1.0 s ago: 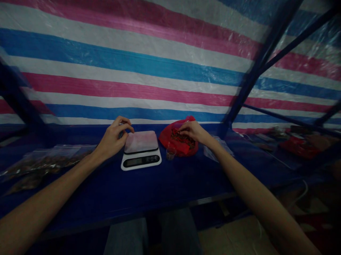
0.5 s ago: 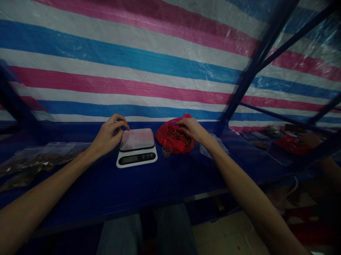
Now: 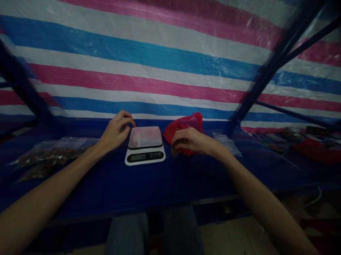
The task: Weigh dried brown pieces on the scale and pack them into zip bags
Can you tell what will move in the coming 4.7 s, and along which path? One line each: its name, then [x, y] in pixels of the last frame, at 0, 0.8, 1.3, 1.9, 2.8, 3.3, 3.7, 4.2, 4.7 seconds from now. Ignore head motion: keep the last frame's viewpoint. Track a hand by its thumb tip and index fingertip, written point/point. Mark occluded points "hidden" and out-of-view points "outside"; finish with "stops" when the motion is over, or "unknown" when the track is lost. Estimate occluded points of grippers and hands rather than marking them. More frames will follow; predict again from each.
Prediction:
left hand: [128, 126]/[135, 128] [131, 127]/[138, 129] [131, 126]/[138, 129] [130, 127]/[138, 129] [130, 127]/[137, 130] [133, 128]/[139, 132] stops
right hand: [175, 147]/[173, 149] [173, 151]/[170, 150] [174, 151]/[171, 150] [158, 147]/[155, 151] [178, 139]/[175, 141] [180, 132]/[175, 132] [175, 132]/[174, 129] [177, 126]/[174, 127] [175, 134]/[173, 134]

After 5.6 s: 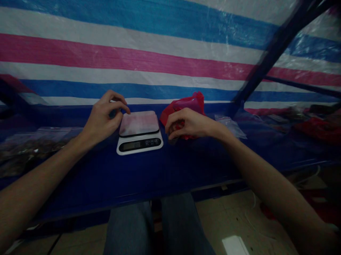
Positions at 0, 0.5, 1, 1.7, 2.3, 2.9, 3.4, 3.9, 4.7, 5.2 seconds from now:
left hand: [121, 112]/[131, 114] [117, 111]/[129, 115] [114, 109]/[123, 113] [115, 109]/[124, 112] [130, 119]/[141, 122] [127, 116]/[138, 119] [122, 114]/[132, 117] [122, 114]/[132, 116] [124, 115]/[133, 120] [125, 116]/[136, 119]
right hand: [169, 140]/[168, 136] [178, 107]/[179, 112] [190, 117]/[177, 114] [184, 108]/[178, 106] [174, 133]/[169, 139] [185, 115]/[177, 122] unknown

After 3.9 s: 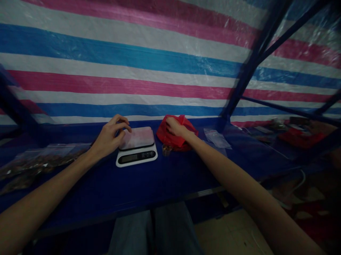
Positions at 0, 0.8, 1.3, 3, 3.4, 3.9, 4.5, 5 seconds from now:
left hand: [123, 131]/[131, 133] [125, 132]/[132, 135] [126, 133]/[134, 135] [155, 151]/[172, 143] [152, 150]/[173, 144] [151, 154]/[172, 148] [150, 156]/[174, 149] [147, 148]/[165, 132]
right hand: [166, 125]/[162, 126] [173, 126]/[171, 127] [171, 131]/[169, 128] [180, 126]/[173, 125] [177, 128]/[173, 127] [175, 130]/[169, 130] [179, 132]/[172, 132] [176, 127]/[175, 129]

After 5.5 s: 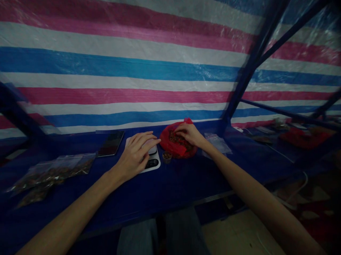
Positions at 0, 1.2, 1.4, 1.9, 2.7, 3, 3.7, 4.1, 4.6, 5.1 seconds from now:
small clear plastic cup: [167, 157] [167, 157] [167, 157] [167, 157] [167, 157] [167, 157] [167, 156] [162, 146] [140, 142] [140, 142]
left hand: [145, 151]/[160, 141] [125, 142]/[135, 137] [128, 146]/[140, 138] [117, 137]/[123, 136] [115, 140]/[122, 141] [121, 140]/[128, 142] [120, 139]/[127, 140] [110, 136]/[119, 133] [113, 135]/[122, 130] [113, 138]/[121, 129]
right hand: [178, 133]/[173, 134] [169, 145]/[163, 146] [168, 148]/[164, 145] [166, 152]/[165, 152] [165, 178]/[163, 185] [166, 178]/[158, 179] [173, 160]/[164, 153] [158, 148]/[157, 132] [153, 128]/[153, 114] [175, 115]/[177, 114]

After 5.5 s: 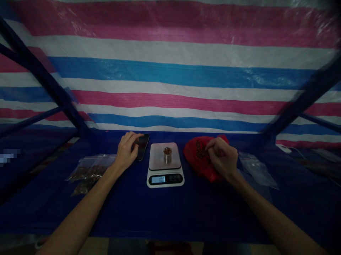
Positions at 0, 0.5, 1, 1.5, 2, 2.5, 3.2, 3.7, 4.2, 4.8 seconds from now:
small clear plastic cup: [167, 155] [167, 155] [167, 155] [167, 155] [167, 155] [167, 155] [167, 155] [167, 155] [167, 152] [160, 156]
clear zip bag: [255, 187] [255, 187] [255, 187] [255, 187] [251, 192] [164, 172] [157, 162] [154, 157] stops
left hand: [136, 143]/[144, 136] [146, 149]/[157, 143] [146, 148]/[154, 148] [149, 148]/[155, 149] [146, 147]/[153, 148] [170, 172]/[173, 155] [161, 165]/[166, 159] [156, 154]/[159, 149] [156, 154]/[155, 145] [155, 155]/[155, 152]
right hand: [212, 148]/[219, 157] [217, 149]/[228, 156] [220, 147]/[230, 153] [270, 191]/[264, 179] [243, 177]/[241, 181] [167, 168]/[166, 168] [165, 179]/[155, 177] [162, 152]/[166, 141] [163, 156]/[165, 148] [155, 162]/[162, 151]

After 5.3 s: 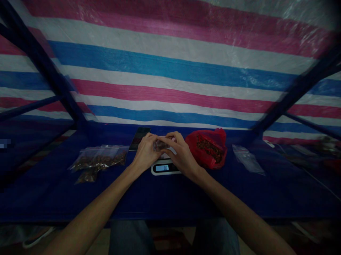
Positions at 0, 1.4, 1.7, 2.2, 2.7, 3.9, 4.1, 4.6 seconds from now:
small clear plastic cup: [161, 145] [227, 174] stops
clear zip bag: [158, 149] [185, 155] [173, 141] [175, 146] [174, 147] [176, 149] [177, 150] [176, 155]
left hand: [162, 148]/[163, 144] [199, 144]/[195, 147] [176, 134]/[174, 134] [175, 140]/[174, 142] [175, 141]/[175, 142] [172, 138]/[171, 144] [173, 138]/[172, 145] [178, 142]/[178, 145]
right hand: [165, 148]/[157, 138] [187, 164]/[188, 144] [175, 141]/[174, 139] [179, 143]/[182, 144] [180, 142]/[179, 141] [184, 139]/[181, 146] [184, 140]/[184, 148] [179, 144]/[175, 147]

